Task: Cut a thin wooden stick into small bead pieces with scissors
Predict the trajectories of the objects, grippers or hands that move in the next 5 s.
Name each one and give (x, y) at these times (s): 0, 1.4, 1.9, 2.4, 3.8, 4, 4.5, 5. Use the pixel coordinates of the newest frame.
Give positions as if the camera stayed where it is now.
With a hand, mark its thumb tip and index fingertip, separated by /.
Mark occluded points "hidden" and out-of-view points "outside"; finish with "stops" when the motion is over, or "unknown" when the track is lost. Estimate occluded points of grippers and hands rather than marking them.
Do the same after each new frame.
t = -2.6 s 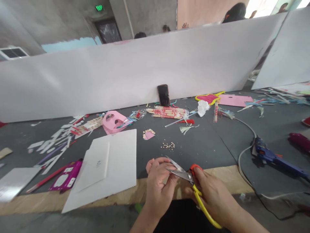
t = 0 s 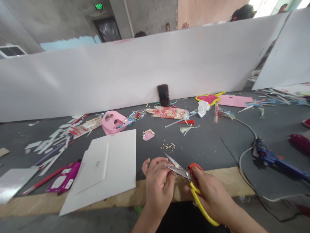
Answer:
right hand: (188, 186)/(190, 179) (182, 195)/(190, 177) (189, 185)/(187, 176) (194, 187)/(187, 179) (190, 186)/(187, 179) (195, 188)/(187, 179) (182, 192)/(188, 177) (188, 184)/(188, 178)

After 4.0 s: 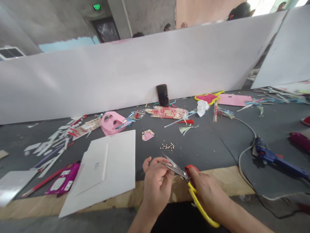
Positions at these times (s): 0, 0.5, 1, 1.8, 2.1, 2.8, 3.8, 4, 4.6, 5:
left hand: (171, 167)/(176, 175) (171, 166)/(176, 173) (173, 167)/(178, 172) (171, 167)/(176, 176) (171, 166)/(176, 172) (172, 167)/(177, 170) (170, 165)/(174, 169) (169, 165)/(175, 170) (173, 165)/(180, 175) (172, 162)/(176, 172)
right hand: (195, 188)/(186, 179) (182, 192)/(187, 177) (187, 184)/(188, 178) (197, 187)/(187, 179) (185, 187)/(186, 176) (186, 184)/(188, 178) (189, 181)/(185, 177) (183, 189)/(186, 175) (193, 182)/(187, 177) (193, 182)/(186, 177)

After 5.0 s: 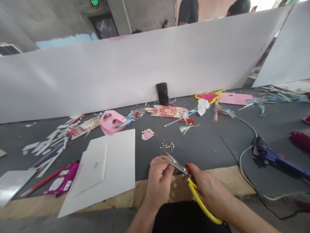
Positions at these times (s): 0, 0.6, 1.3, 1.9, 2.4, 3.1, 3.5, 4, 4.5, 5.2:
left hand: (172, 162)/(177, 172) (170, 164)/(175, 169) (172, 166)/(177, 172) (169, 159)/(173, 165) (169, 163)/(174, 167) (174, 163)/(179, 176) (169, 161)/(175, 170) (169, 163)/(174, 169) (170, 166)/(175, 172) (167, 162)/(173, 167)
right hand: (194, 182)/(187, 177) (184, 190)/(187, 175) (194, 186)/(186, 177) (189, 179)/(183, 175) (185, 183)/(185, 173) (185, 178)/(186, 174) (191, 179)/(185, 173) (186, 185)/(185, 171) (182, 180)/(186, 175) (182, 181)/(184, 171)

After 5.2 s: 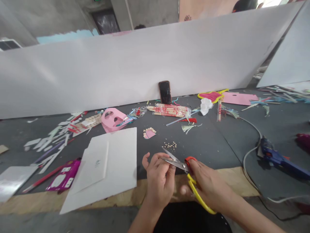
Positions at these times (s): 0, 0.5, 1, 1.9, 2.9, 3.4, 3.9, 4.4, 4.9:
scissors with red and yellow handles: (187, 170) (189, 174) (186, 169) (181, 150) (181, 158) (190, 150) (198, 143) (205, 137) (206, 137)
short thin wooden stick: (173, 162) (175, 166) (170, 156) (166, 141) (169, 147) hidden hidden hidden (160, 153)
left hand: (170, 163)/(176, 168) (175, 165)/(180, 176) (171, 155)/(176, 167) (166, 140)/(169, 144) (168, 147)/(169, 158) (159, 145)/(162, 149) (159, 144)/(161, 150) (158, 147)/(161, 152) (158, 154)/(160, 157)
right hand: (185, 182)/(186, 172) (186, 178)/(188, 175) (187, 172)/(185, 170) (176, 157)/(181, 152) (182, 165)/(185, 171) unknown

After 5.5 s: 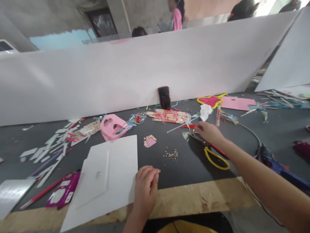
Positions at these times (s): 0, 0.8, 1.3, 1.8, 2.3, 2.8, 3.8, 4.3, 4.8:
scissors with red and yellow handles: (205, 144) (205, 144) (205, 144) (206, 144) (214, 149) (205, 181) (193, 199) (192, 200) (192, 196)
short thin wooden stick: (159, 172) (157, 186) (151, 194) (158, 190) (173, 174) (173, 174) (172, 179) stops
left hand: (156, 173)/(161, 172) (153, 188)/(159, 185) (146, 194)/(150, 197) (151, 190)/(158, 188) (171, 176)/(174, 174) (171, 176)/(174, 172) (176, 185)/(179, 185) (175, 184)/(178, 186) (173, 181)/(175, 182)
right hand: (193, 132)/(193, 128) (187, 166)/(185, 168) (230, 161)/(225, 153) (213, 151)/(213, 146) (225, 154)/(218, 149) (200, 200)/(202, 175) (192, 222)/(188, 186) (193, 210)/(185, 186) (192, 206)/(186, 183)

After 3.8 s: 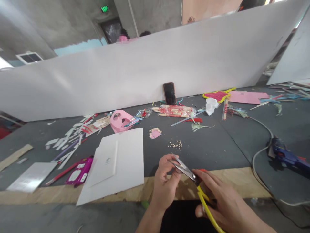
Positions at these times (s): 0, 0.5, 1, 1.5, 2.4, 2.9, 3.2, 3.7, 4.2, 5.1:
short thin wooden stick: (176, 162) (176, 163) (176, 162) (175, 165) (178, 169) (178, 166) (179, 169) (179, 169) (179, 167) (180, 171)
left hand: (179, 166)/(183, 169) (178, 166)/(182, 169) (176, 164)/(179, 165) (176, 166)/(180, 168) (178, 170)/(183, 172) (176, 168)/(180, 169) (174, 170)/(181, 171) (178, 170)/(182, 174) (178, 169)/(182, 172) (179, 171)/(184, 176)
right hand: (195, 203)/(192, 171) (196, 192)/(189, 171) (196, 189)/(189, 168) (191, 200)/(190, 168) (197, 187)/(194, 181) (194, 187)/(193, 178) (186, 203)/(196, 182) (198, 188)/(193, 182) (196, 187)/(192, 176) (191, 186)/(195, 186)

